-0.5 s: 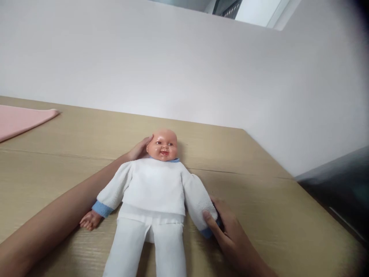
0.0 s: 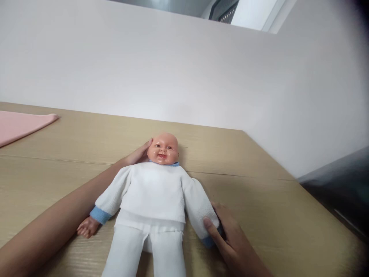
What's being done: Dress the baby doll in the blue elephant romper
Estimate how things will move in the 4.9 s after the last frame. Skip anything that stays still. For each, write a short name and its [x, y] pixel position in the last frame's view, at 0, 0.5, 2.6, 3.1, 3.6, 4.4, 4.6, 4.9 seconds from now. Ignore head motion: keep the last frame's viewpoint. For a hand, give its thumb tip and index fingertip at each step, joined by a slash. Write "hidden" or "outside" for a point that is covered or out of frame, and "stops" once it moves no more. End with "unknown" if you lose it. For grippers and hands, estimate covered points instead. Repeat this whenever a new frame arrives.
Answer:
baby doll: [153, 202] [155, 203] [146, 224] stops
left hand: [153, 137]/[169, 147] [158, 139]/[168, 145] outside outside outside unknown

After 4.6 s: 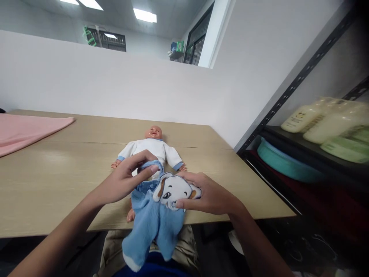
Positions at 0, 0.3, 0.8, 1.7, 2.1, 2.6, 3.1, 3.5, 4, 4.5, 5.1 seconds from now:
blue elephant romper: [160, 211] [163, 207] [163, 217] [145, 216] [144, 216] [143, 215] [145, 213] [149, 204] [154, 194] [156, 203] [155, 194]
left hand: [157, 165]/[156, 170] [166, 187]/[159, 176] [154, 208]/[148, 209] [128, 202]/[142, 200] [135, 192]/[143, 195] [132, 208]/[139, 197] [129, 206]/[132, 191] [137, 192]/[138, 180] [140, 193]/[142, 180] [141, 198]/[146, 178] [142, 185]/[143, 173]
right hand: [173, 207]/[171, 187] [172, 177]/[172, 176] [162, 206]/[161, 199] unknown

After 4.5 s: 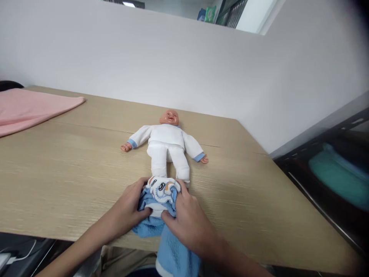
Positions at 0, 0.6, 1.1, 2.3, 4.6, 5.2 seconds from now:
blue elephant romper: [164, 216] [164, 209] [166, 192] [173, 198] [176, 183] [178, 204]
left hand: [146, 207]/[154, 181] [148, 193]/[151, 176] [145, 185]/[144, 181] [179, 190]/[181, 185] [177, 180]/[176, 181] [174, 194]/[178, 186]
right hand: [166, 210]/[165, 193] [165, 203]/[163, 179] [162, 189]/[161, 180] [182, 194]/[194, 196] [183, 193]/[180, 186] [181, 215]/[188, 196]

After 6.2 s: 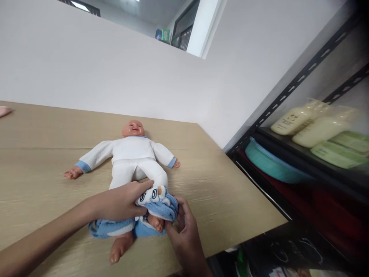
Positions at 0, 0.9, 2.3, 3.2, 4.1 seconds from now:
blue elephant romper: [148, 212] [143, 201] [137, 172] [135, 175] [138, 175]
left hand: [143, 211]/[150, 203] [155, 213]/[140, 197] [122, 150]/[121, 154] [117, 153]/[116, 159] [118, 154]/[118, 159]
right hand: [161, 216]/[167, 199] [166, 184]/[165, 187] [152, 148]/[153, 151] [154, 155]/[151, 156] [155, 155]/[154, 156]

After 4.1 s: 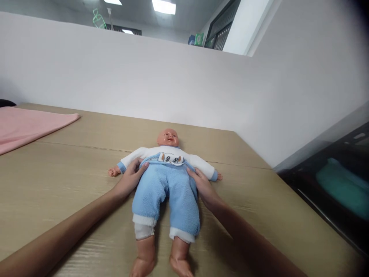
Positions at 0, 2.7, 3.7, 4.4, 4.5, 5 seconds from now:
baby doll: [168, 167] [167, 168] [161, 169] [161, 170] [162, 168] [160, 163]
blue elephant romper: [167, 187] [166, 189] [160, 186] [160, 186] [161, 186] [159, 181]
left hand: [150, 162]/[149, 167] [146, 161]/[147, 160] [137, 154]/[139, 156] [128, 159]/[130, 160] [130, 154]/[131, 159] unknown
right hand: [186, 168]/[184, 168] [185, 160]/[183, 161] [131, 159]/[128, 158] [147, 154]/[135, 154] [146, 152]/[138, 150] [144, 152]/[150, 152]

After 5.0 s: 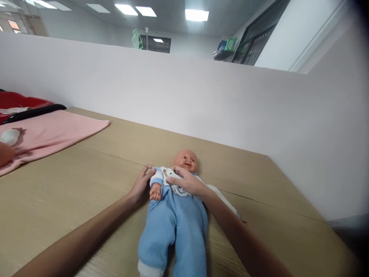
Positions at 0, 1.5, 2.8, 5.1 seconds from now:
right hand: [164, 179]/[169, 177] [188, 175]/[194, 178] [218, 193]/[225, 183] unknown

